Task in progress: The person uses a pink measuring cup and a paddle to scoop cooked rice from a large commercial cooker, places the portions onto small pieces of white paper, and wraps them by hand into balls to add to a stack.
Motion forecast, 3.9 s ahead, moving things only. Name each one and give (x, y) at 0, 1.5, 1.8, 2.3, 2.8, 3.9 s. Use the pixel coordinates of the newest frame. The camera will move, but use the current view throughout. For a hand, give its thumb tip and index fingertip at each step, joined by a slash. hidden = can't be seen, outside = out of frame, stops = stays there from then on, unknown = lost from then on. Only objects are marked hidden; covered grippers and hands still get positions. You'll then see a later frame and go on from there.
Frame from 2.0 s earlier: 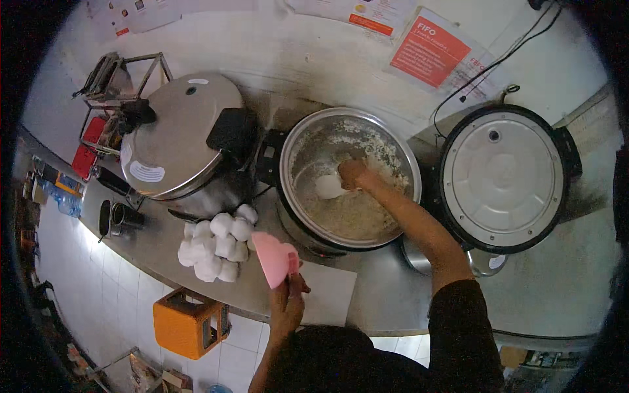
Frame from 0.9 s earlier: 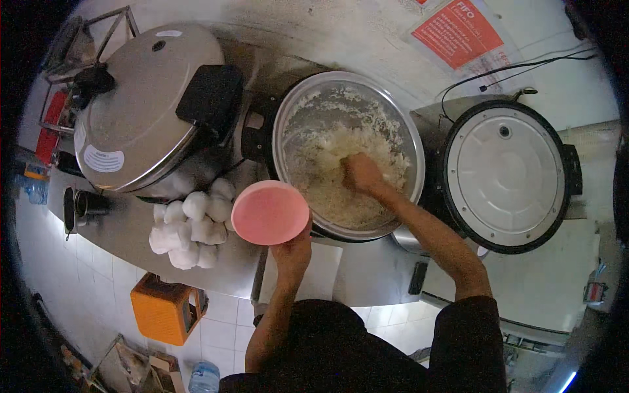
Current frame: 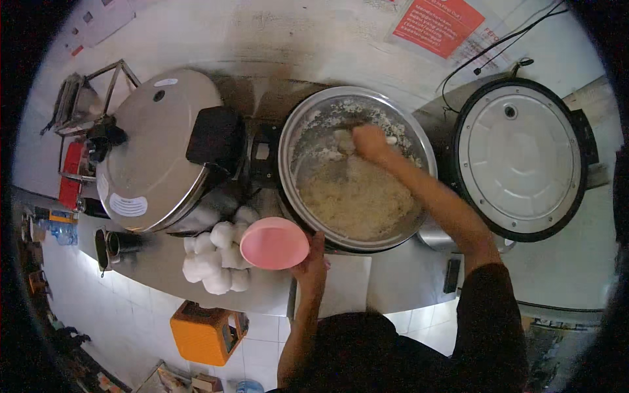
pink measuring cup: (275, 244) (268, 242) (272, 244) (277, 238) (333, 204) (354, 159)
white rice paddle: (345, 141) (336, 169) (329, 177) (315, 192) (381, 144) (369, 159)
portion of cooked rice: hidden hidden hidden (318, 200) (362, 129) (358, 153)
left hand: (325, 236)/(318, 238) (312, 240)/(298, 238) (316, 240)/(304, 239) (318, 239)/(313, 239) (333, 240)/(337, 233) (361, 191)/(358, 189)
right hand: (365, 157)/(367, 151) (346, 184)/(347, 180) (331, 189)/(337, 188) (333, 183)/(337, 190) (401, 144)/(387, 136) (404, 201)/(392, 177)

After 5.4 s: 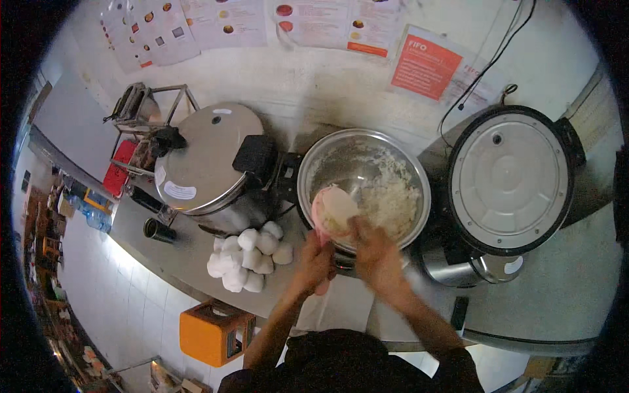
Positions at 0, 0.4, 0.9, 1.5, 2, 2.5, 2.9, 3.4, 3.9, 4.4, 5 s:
pink measuring cup: (330, 211) (342, 209) (366, 302) (342, 294) (375, 190) (340, 192) stops
white rice paddle: (339, 206) (371, 213) (357, 217) stops
portion of cooked rice: (334, 211) (347, 212) (364, 301) (349, 304) (336, 306) (336, 306) (336, 306) (336, 306) (336, 306) (336, 306) hidden
left hand: (331, 244)/(328, 238) (336, 247)/(337, 241) (353, 323)/(356, 329) (305, 317)/(305, 312) (306, 312)/(308, 309) (309, 301)/(306, 303) (310, 319)/(311, 308) (301, 318)/(305, 315) (308, 300)/(306, 296) (328, 337)/(338, 321) (327, 338)/(335, 321)
right hand: (369, 236)/(365, 220) (387, 217)/(381, 205) (373, 303)/(365, 293) (333, 305)/(344, 292) (376, 206)/(386, 192) (348, 324)/(355, 314) (355, 327)/(356, 318) (356, 333)/(355, 326) (360, 315)/(360, 315) (353, 292)/(355, 287) (341, 306)/(340, 303)

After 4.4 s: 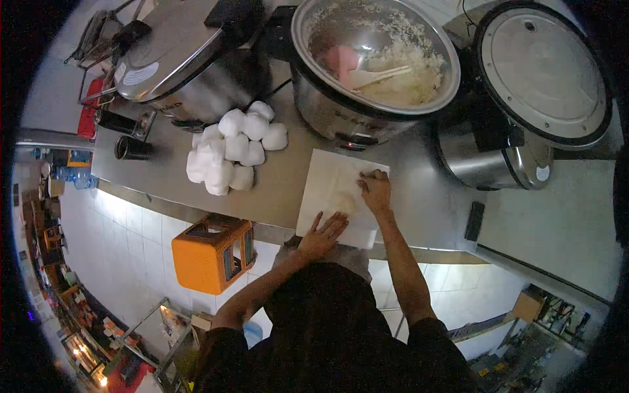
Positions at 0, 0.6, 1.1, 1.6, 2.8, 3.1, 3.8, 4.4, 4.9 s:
white wrapping paper sheet: (344, 197) (335, 199) (336, 206) (339, 215) (338, 213) (341, 207) (345, 217) (333, 212) (328, 208)
left hand: (335, 243)/(346, 221) (333, 244)/(342, 222) (314, 196)/(313, 181) (326, 211)/(327, 203) (312, 217)/(325, 204) (322, 206)/(325, 200) (332, 218)/(336, 205) (317, 219)/(317, 204) (336, 233)/(344, 226)
right hand: (361, 185)/(363, 179) (348, 201)/(347, 197) (344, 224)/(340, 215) (344, 229)/(340, 224) (360, 226)/(356, 217) (358, 216)/(356, 211) (356, 222)/(356, 205) (336, 212)/(339, 197) (312, 221)/(325, 187)

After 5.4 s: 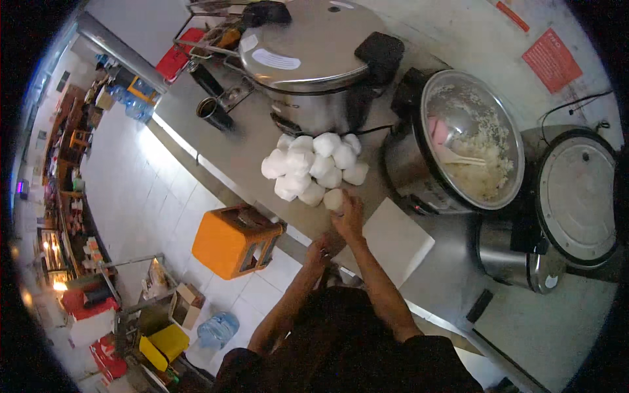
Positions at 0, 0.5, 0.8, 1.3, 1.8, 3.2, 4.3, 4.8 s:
pink measuring cup: (437, 131) (437, 131) (436, 144) (417, 134) (379, 148) (377, 138) (377, 133) (466, 130)
white rice paddle: (450, 156) (450, 156) (450, 156) (450, 156) (433, 138) (428, 147) (440, 149) (491, 134)
portion of cooked rice: hidden hidden hidden hidden hidden hidden (425, 151) (480, 124)
left hand: (329, 239)/(331, 235) (341, 225)/(343, 222) (405, 208)/(402, 194) (444, 176)/(443, 163) (406, 177)/(401, 169) (424, 171)/(412, 159) (410, 165)/(403, 156) (461, 164)/(458, 166)
right hand: (332, 211)/(346, 189) (453, 147)/(455, 145) (431, 132)/(440, 126) (470, 141)/(472, 128) (447, 151)/(443, 140) (429, 164)/(430, 158) (455, 147)/(447, 145) (501, 150)/(500, 137)

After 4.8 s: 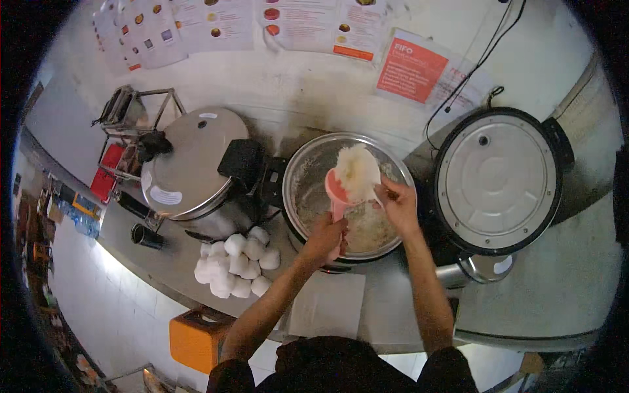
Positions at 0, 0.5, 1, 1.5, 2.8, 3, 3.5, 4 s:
pink measuring cup: (339, 188) (340, 187) (338, 186) (336, 179) (359, 305) (328, 308) (359, 224) (322, 203)
white rice paddle: (363, 181) (353, 183) (351, 182) (352, 177) (327, 232) stops
portion of cooked rice: (356, 171) (347, 177) (347, 178) (343, 175) (358, 303) (347, 304) (324, 305) (324, 305)
left hand: (343, 222)/(344, 223) (348, 216)/(344, 220) (343, 214)/(341, 217) (338, 208)/(337, 211) (343, 338)/(346, 330) (303, 336)/(303, 330) (297, 320)/(298, 317) (301, 304)/(296, 306)
right hand: (376, 191)/(373, 179) (371, 222)/(362, 195) (373, 222)/(360, 196) (380, 214)/(372, 185) (369, 304)/(357, 297) (332, 308)/(339, 297) (358, 239)/(369, 226) (328, 331)/(339, 324)

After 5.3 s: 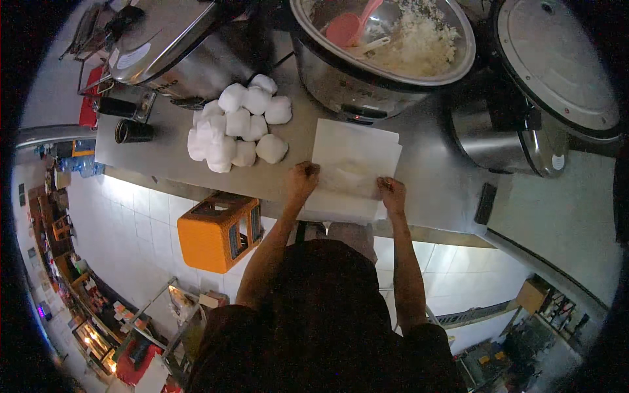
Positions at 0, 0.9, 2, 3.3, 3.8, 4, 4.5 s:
left hand: (314, 173)/(311, 170) (343, 217)/(350, 191) (310, 173)/(321, 165) (326, 186)/(325, 177) (324, 188)/(326, 179) (321, 193)/(326, 180) (322, 177)/(326, 174)
right hand: (378, 182)/(378, 184) (358, 149)/(365, 142) (347, 197)/(351, 193) (365, 190)/(371, 182) (369, 191)/(364, 181) (371, 196)/(363, 183) (364, 183)/(361, 176)

